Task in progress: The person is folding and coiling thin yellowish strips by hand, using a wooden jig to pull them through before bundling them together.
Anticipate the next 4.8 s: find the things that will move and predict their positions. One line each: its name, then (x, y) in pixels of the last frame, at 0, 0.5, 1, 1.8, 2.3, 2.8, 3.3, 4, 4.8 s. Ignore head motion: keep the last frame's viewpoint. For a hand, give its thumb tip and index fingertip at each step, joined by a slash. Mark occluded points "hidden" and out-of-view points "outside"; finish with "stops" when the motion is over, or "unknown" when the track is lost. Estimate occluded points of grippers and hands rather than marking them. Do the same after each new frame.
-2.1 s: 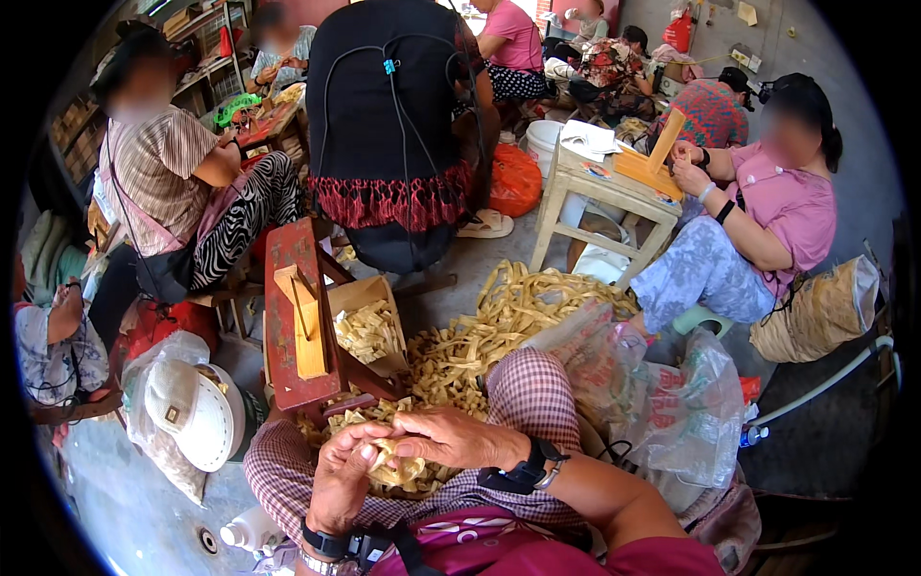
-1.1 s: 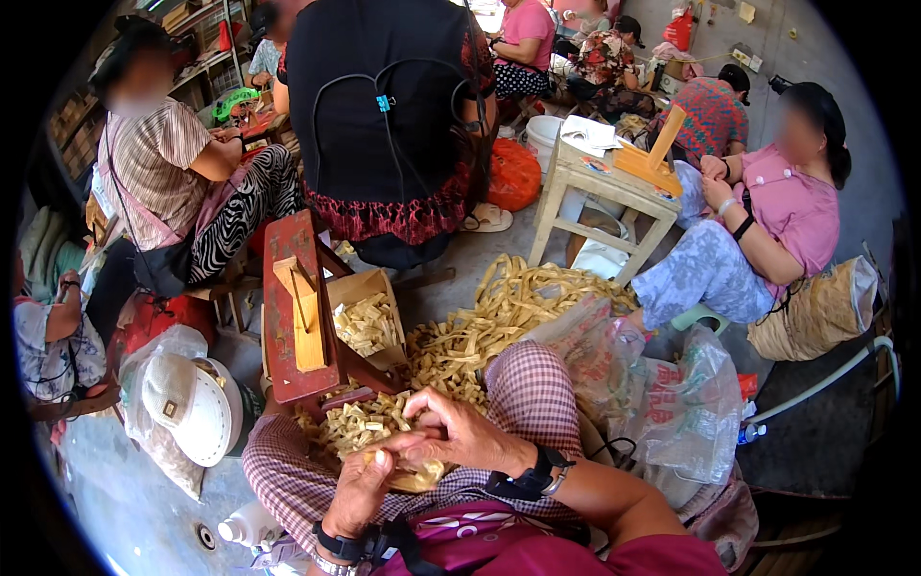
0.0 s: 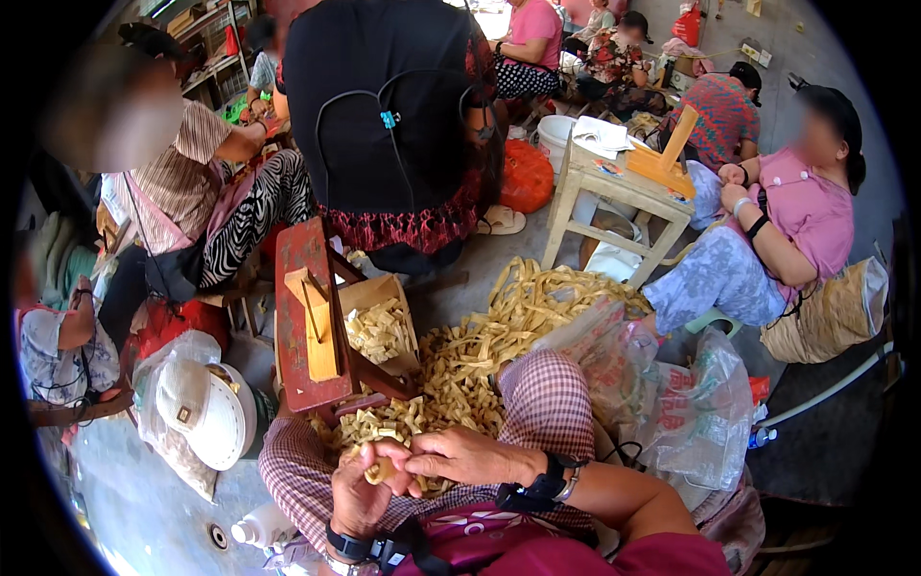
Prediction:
long yellowish strip: (383, 468) (379, 431) (384, 424) (316, 331) (318, 312) (322, 413) (349, 535) (345, 441) (355, 438)
left hand: (357, 446)/(399, 457) (314, 419)/(362, 409) (362, 416)/(367, 415) (285, 333)/(291, 332) (292, 310)/(298, 315) (367, 448)/(371, 455) (346, 443)/(365, 447) (354, 450)/(344, 451) (358, 434)/(352, 411)
right hand: (408, 470)/(413, 474) (417, 438)/(433, 440) (400, 430)/(421, 441) (335, 328)/(361, 333) (341, 307)/(357, 311) (337, 410)/(351, 411) (366, 523)/(368, 516) (352, 449)/(358, 452) (364, 413)/(361, 435)

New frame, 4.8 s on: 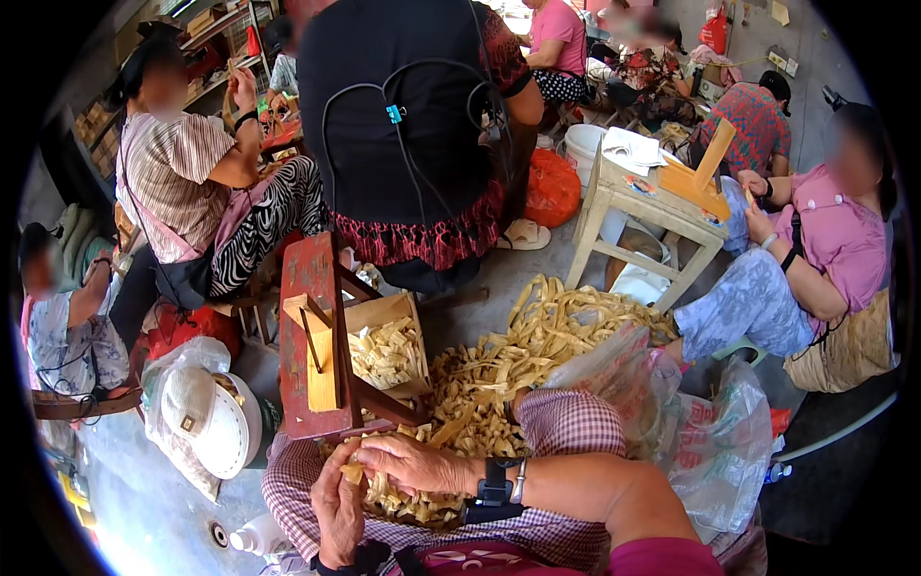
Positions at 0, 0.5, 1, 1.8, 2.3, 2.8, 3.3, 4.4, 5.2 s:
long yellowish strip: (353, 472) (359, 460) (363, 477) (357, 449) (351, 450) (317, 341) (334, 373) (310, 482) (410, 443)
left hand: (354, 471)/(351, 443) (341, 452)/(355, 431) (315, 457)/(365, 456) (317, 438)/(355, 430) (306, 450)/(309, 448) (287, 342)/(291, 348) (303, 359)/(304, 368) (340, 479)/(339, 473) (338, 499)/(347, 507)
right hand: (362, 449)/(360, 467) (359, 450)/(354, 445) (371, 438)/(372, 431) (377, 450)/(379, 454) (382, 450)/(397, 452) (349, 330)/(364, 333) (358, 372)/(376, 375) (333, 478)/(333, 471) (338, 475)/(349, 474)

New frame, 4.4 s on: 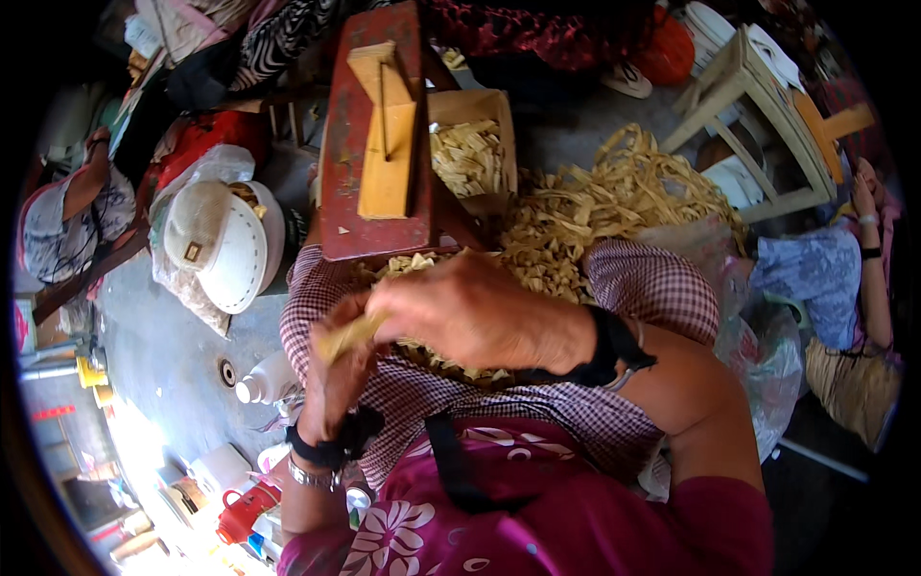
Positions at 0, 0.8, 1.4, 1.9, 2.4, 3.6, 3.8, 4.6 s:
long yellowish strip: (350, 337) (501, 283) (515, 286) (511, 283) (415, 364) (390, 289) (384, 166) (430, 161)
left hand: (385, 323)/(383, 314) (386, 361)/(394, 370) (390, 366)/(359, 354) (401, 369)/(383, 318) (367, 350)/(427, 317) (311, 274)/(322, 274) (305, 161)/(319, 170) (387, 268)/(357, 253)
right hand: (387, 331)/(386, 319) (402, 333)/(416, 328) (404, 369)/(426, 356) (415, 353)/(427, 341) (429, 345)/(426, 291) (444, 290)/(468, 301) (436, 164)/(469, 179) (459, 166)/(478, 199)

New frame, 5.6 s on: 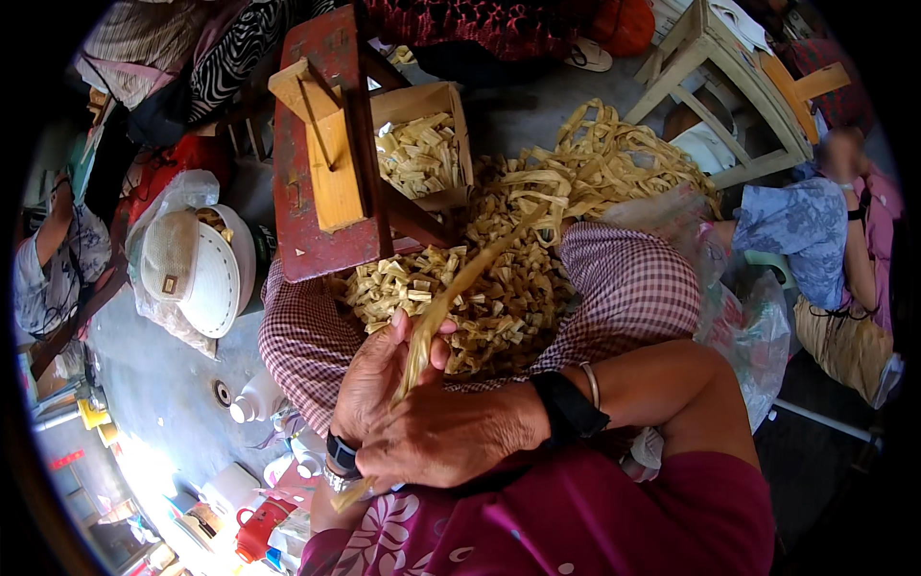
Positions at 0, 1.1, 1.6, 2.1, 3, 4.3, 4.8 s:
long yellowish strip: (429, 328) (440, 287) (376, 362) (376, 363) (382, 319) (434, 310) (389, 304)
left hand: (396, 308)/(448, 323) (344, 374)/(335, 351) (398, 362)/(365, 296) (321, 331)/(379, 310) (348, 317)/(355, 311) (386, 340)/(415, 351) (373, 342)/(383, 343)
right hand: (386, 487)/(393, 468) (364, 375)/(384, 357) (376, 338)/(371, 340) (399, 294)/(412, 291) (404, 324)/(420, 321) (377, 461)/(382, 441) (364, 321)/(361, 304)

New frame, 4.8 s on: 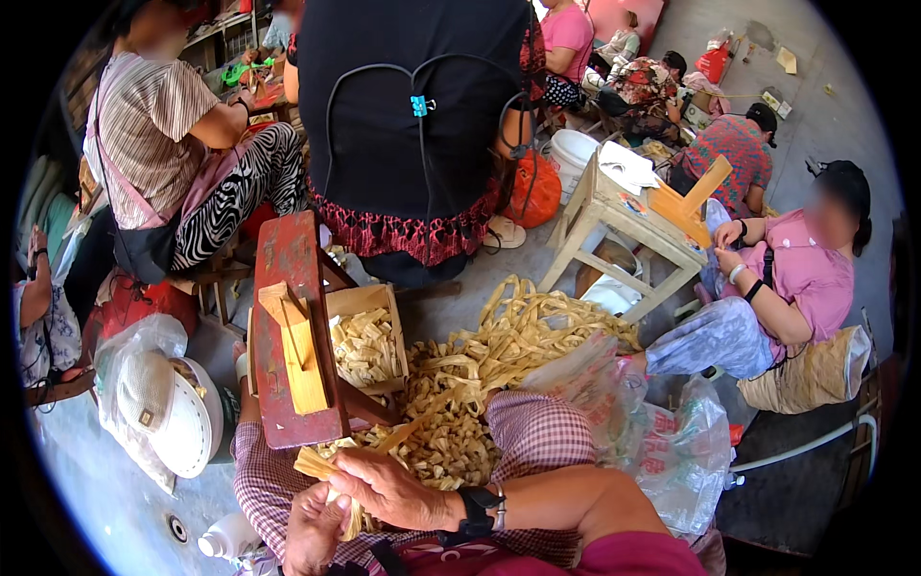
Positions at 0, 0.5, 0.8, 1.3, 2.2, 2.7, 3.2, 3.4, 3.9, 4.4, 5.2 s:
long yellowish strip: (353, 468) (345, 490) (337, 514) (356, 496) (331, 494) (337, 479) (323, 419) (306, 350) (313, 395) (298, 354) (330, 340)
left hand: (343, 494)/(350, 496) (331, 508)/(332, 499) (328, 508)/(321, 489) (344, 491)/(346, 453) (282, 479)/(329, 482) (339, 475)/(341, 473) (277, 411)/(283, 416) (265, 344)/(271, 353) (282, 390)/(286, 403) (267, 349)/(272, 365) (325, 451)/(312, 454)
right hand: (336, 479)/(332, 467) (338, 494)/(350, 491) (341, 504)/(336, 493) (348, 473)/(343, 455) (358, 501)/(363, 498) (354, 488)/(360, 489) (349, 416)/(369, 419) (334, 346)/(358, 351) (332, 390)/(355, 390) (324, 351)/(341, 353) (343, 346)/(363, 353)

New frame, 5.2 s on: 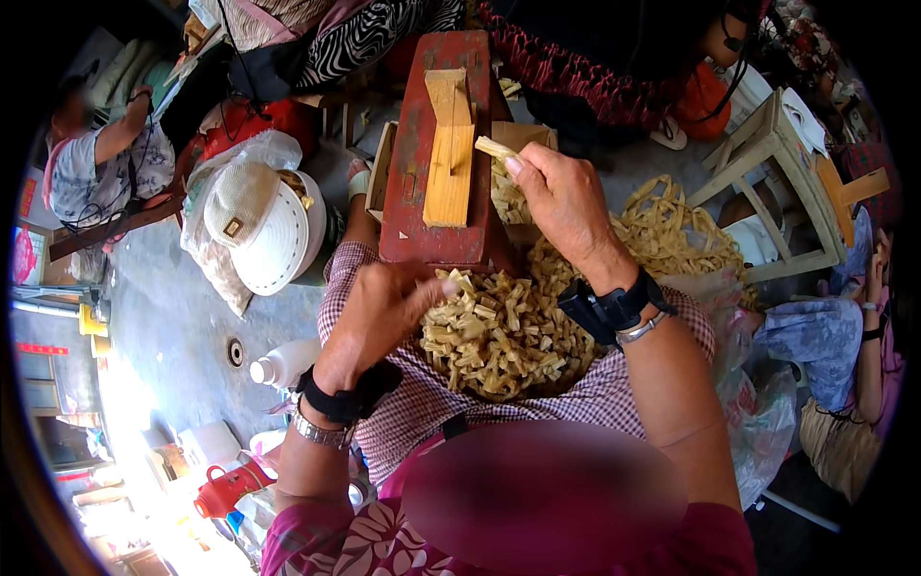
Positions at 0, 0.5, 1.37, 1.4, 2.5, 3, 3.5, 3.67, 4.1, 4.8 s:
long yellowish strip: (498, 150) (524, 149) (477, 352) (477, 350) (445, 356) (454, 331) (490, 332) (491, 328) (486, 327) (459, 323)
left hand: (450, 278)/(429, 280) (474, 210)/(423, 192) (476, 319)/(506, 336) (471, 315)/(499, 329) (427, 346)/(426, 330) (469, 346)/(474, 300) (398, 317)/(446, 317) (386, 317)/(435, 322) (433, 311)/(467, 304) (405, 290)/(406, 295)
right hand: (513, 159)/(532, 176) (540, 160)/(551, 170) (433, 451)/(444, 439) (435, 459)/(440, 447) (452, 369)/(452, 343) (473, 338)/(459, 305) (528, 308)/(509, 283) (529, 302)/(521, 291) (511, 337)/(507, 335) (500, 335)/(510, 341)

